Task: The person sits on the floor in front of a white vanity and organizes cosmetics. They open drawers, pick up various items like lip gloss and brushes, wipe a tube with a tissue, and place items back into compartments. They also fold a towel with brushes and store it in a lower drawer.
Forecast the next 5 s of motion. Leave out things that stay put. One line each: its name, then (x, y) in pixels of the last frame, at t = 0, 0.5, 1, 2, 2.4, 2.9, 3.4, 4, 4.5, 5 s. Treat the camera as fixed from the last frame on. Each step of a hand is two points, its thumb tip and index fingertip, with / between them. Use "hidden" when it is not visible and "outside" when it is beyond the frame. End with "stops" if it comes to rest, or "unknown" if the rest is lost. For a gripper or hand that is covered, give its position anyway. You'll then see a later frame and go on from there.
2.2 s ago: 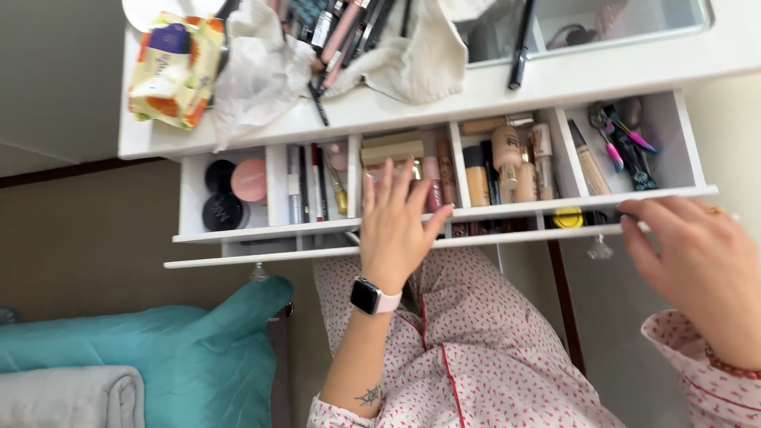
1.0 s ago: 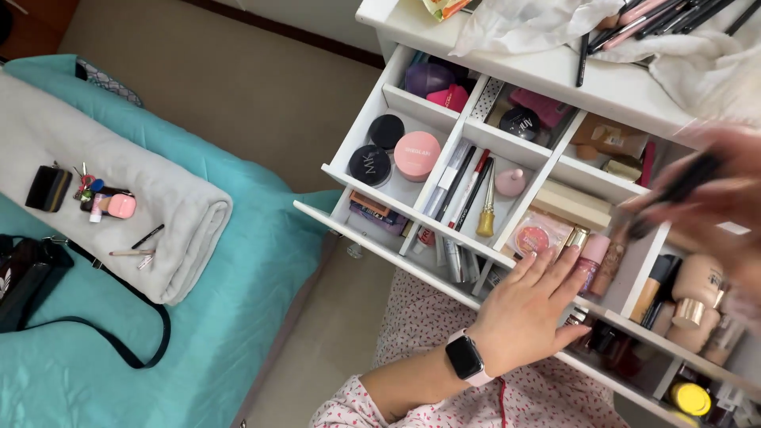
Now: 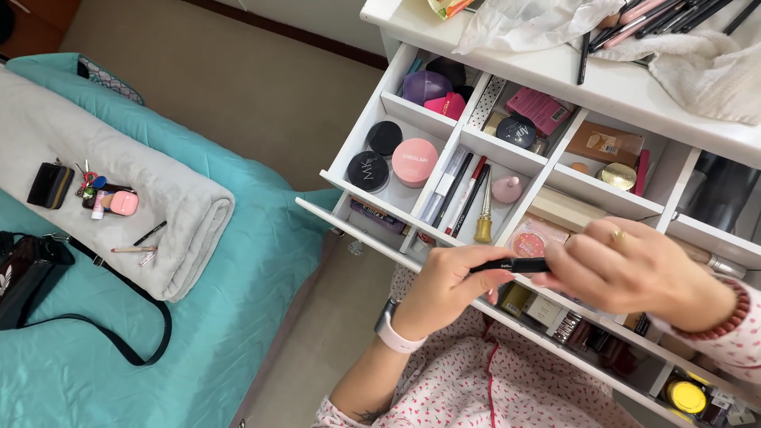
white inner makeup drawer with dividers: (535, 196) (542, 186) (534, 198) (605, 192) (605, 192) (605, 192) (605, 192) (598, 194) (587, 173) (587, 132)
black eyeliner pen: (523, 265) (538, 178) (469, 217) (503, 190) stops
clear sheet of blue star patches: outside outside outside outside outside outside outside (516, 230) (463, 223) (434, 226)
white embroidered towel: (708, 71) (708, 71) (711, 65) (718, 54) (698, 54) stops
left hand: (509, 271)/(514, 251) (424, 220)/(414, 196) (434, 241)/(429, 223) (506, 276)/(510, 265) (507, 283)/(512, 272) (484, 294)/(488, 289) (565, 279)/(566, 275) (499, 251)/(496, 235) (448, 244)/(433, 210) (417, 247)/(407, 223)
right hand: (546, 273)/(558, 244) (563, 176)/(556, 155) (493, 212)/(473, 201) (673, 146)/(740, 94) outside outside outside (567, 313)/(555, 268) (588, 267)/(612, 222) (641, 174)/(712, 104)

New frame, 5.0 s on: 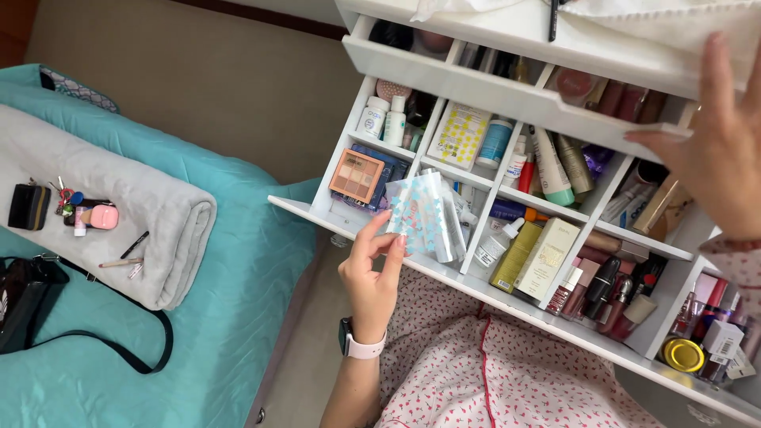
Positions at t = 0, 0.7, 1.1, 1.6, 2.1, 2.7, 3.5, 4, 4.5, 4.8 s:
white inner makeup drawer with dividers: (571, 95) (594, 79) (603, 79) (603, 79) (603, 79) (603, 79) (606, 123) (591, 145) (591, 151) (583, 162)
white drawer with crystal knobs: (547, 226) (547, 226) (547, 226) (547, 226) (547, 226) (547, 226) (547, 226) (547, 226) (547, 226) (536, 266)
clear sheet of blue star patches: (416, 214) (467, 126) (466, 128) (466, 126) (466, 127) (466, 127) hidden hidden hidden hidden
left hand: (400, 237)/(387, 214) (450, 115)/(448, 100) (442, 131)/(445, 121) (449, 141)/(444, 116) (453, 166)/(448, 137) (398, 235)/(396, 224) (477, 221)/(476, 214) (494, 231)/(483, 198) (486, 226)/(476, 222) (487, 226)/(472, 235)
right hand: (630, 134)/(704, 50) (653, 91)/(712, 25) (664, 98)/(717, 44) (669, 100)/(710, 51) (678, 108)/(710, 62) (578, 157)/(562, 121) (556, 201)/(562, 156) (572, 334)/(561, 244) (576, 348)/(532, 284) (575, 328)/(522, 275)

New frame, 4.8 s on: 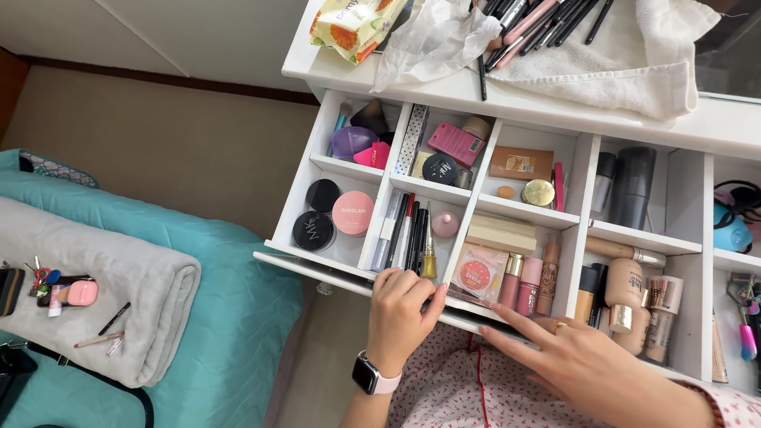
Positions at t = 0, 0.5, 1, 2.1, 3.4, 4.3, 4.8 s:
white inner makeup drawer with dividers: (523, 220) (530, 221) (527, 204) (539, 145) (531, 149) stops
white drawer with crystal knobs: (487, 327) (498, 326) (502, 282) (519, 192) (526, 197) stops
white wet wipe: (434, 45) (434, 45) (434, 45) (434, 45) (469, 239) (487, 277) (501, 258)
left hand: (444, 286)/(431, 296) (443, 268)/(439, 283) (448, 226)/(445, 229) (467, 123)/(459, 145) (451, 236)/(444, 230) (450, 266)/(433, 252) (454, 270)/(432, 231)
right hand: (543, 381)/(488, 329) (540, 353)/(488, 297) (499, 294)/(512, 260) (511, 173)/(545, 176) (488, 251)/(487, 203) (504, 271)/(488, 266) (541, 249)/(524, 253)

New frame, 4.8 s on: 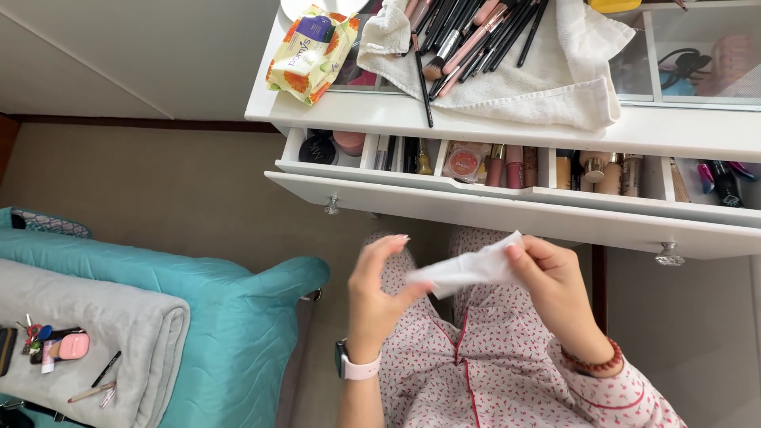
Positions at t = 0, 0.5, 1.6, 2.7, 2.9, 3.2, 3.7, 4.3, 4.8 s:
white wet wipe: (470, 267) (519, 308) (322, 72) (261, 55) stops
white embroidered towel: (523, 77) (523, 77) (523, 77) (526, 27) (530, 24) (507, 63) (533, 96) (534, 95) (517, 94)
bunch of black and pink makeup brushes: (476, 38) (476, 38) (476, 38) (475, 6) (476, 5) (458, 68) (462, 100) (473, 95) (465, 94)
thin black makeup brush: (423, 86) (423, 86) (423, 86) (456, 91) (473, 97) (539, 64) (539, 57) stops
left hand: (431, 282)/(405, 246) (511, 328)/(501, 321) (269, 90)/(267, 75) (422, 83)/(404, 66) (407, 90)/(394, 85) (364, 182)/(361, 179) (373, 205)/(373, 187) (363, 210)/(356, 189) (365, 206)/(360, 186)
right hand: (513, 249)/(499, 254) (517, 264)/(537, 264) (558, 126)/(575, 69) (476, 125)/(482, 102) (491, 119)/(493, 107) (549, 106)/(556, 94) (485, 95)/(499, 72) outside (703, 35)/(710, 42)

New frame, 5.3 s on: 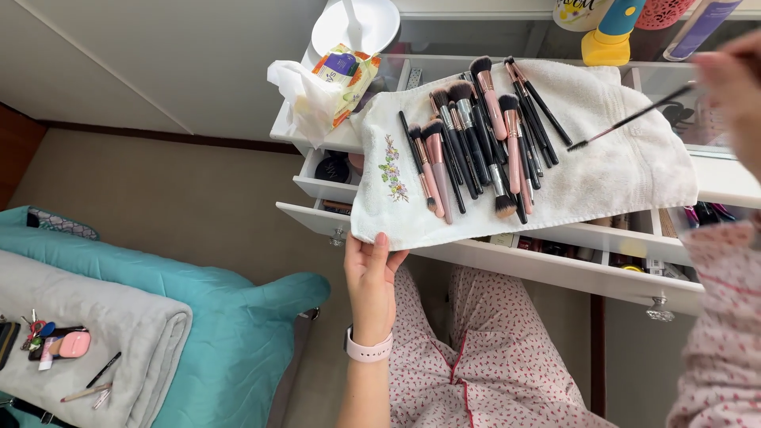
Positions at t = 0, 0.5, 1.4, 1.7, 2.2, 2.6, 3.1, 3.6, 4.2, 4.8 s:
white embroidered towel: (523, 152) (522, 150) (494, 142) (497, 140) (501, 142) (501, 142) (502, 143) (527, 142) (538, 135) (578, 126)
bunch of black and pink makeup brushes: (478, 143) (475, 138) (464, 142) (462, 141) (465, 140) (465, 140) (468, 140) (471, 138) (483, 137) hidden
thin black brush with rose-gold ferrule: (605, 70) (523, 90) (482, 103) (477, 97) (491, 82) (507, 64) (486, 117) (486, 117) (486, 117) hidden
left hand: (380, 236)/(374, 215) (381, 237)/(378, 220) (387, 233)/(387, 218) (385, 234)/(384, 218) (386, 234)/(385, 217) (387, 236)/(384, 217) (387, 236)/(386, 218) (393, 234)/(388, 213) (376, 203)/(388, 186) (613, 133)/(584, 140)

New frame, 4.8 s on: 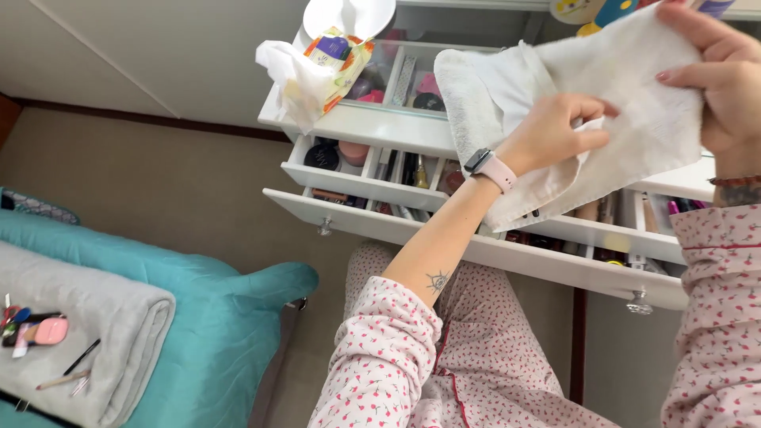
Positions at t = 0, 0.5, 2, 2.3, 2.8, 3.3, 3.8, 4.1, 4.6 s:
white embroidered towel: (571, 119) (570, 125) (497, 127) (499, 122) (500, 134) (490, 128) (513, 113) (529, 162) (511, 237)
left hand: (604, 128)/(576, 135) (542, 148)/(542, 138) (442, 143)/(449, 151) (420, 125)/(445, 128) (445, 131)/(433, 128) (462, 139)/(458, 125) (469, 114)/(483, 102) (497, 164)/(489, 137) (507, 238)/(520, 217)
right hand: (664, 76)/(661, 9) (682, 77)/(675, 20) (443, 179)/(395, 143) (457, 190)/(413, 132) (548, 148)/(566, 119) (501, 117)/(508, 127) (516, 125)/(506, 111) (545, 182)/(530, 157) (513, 269)/(516, 230)

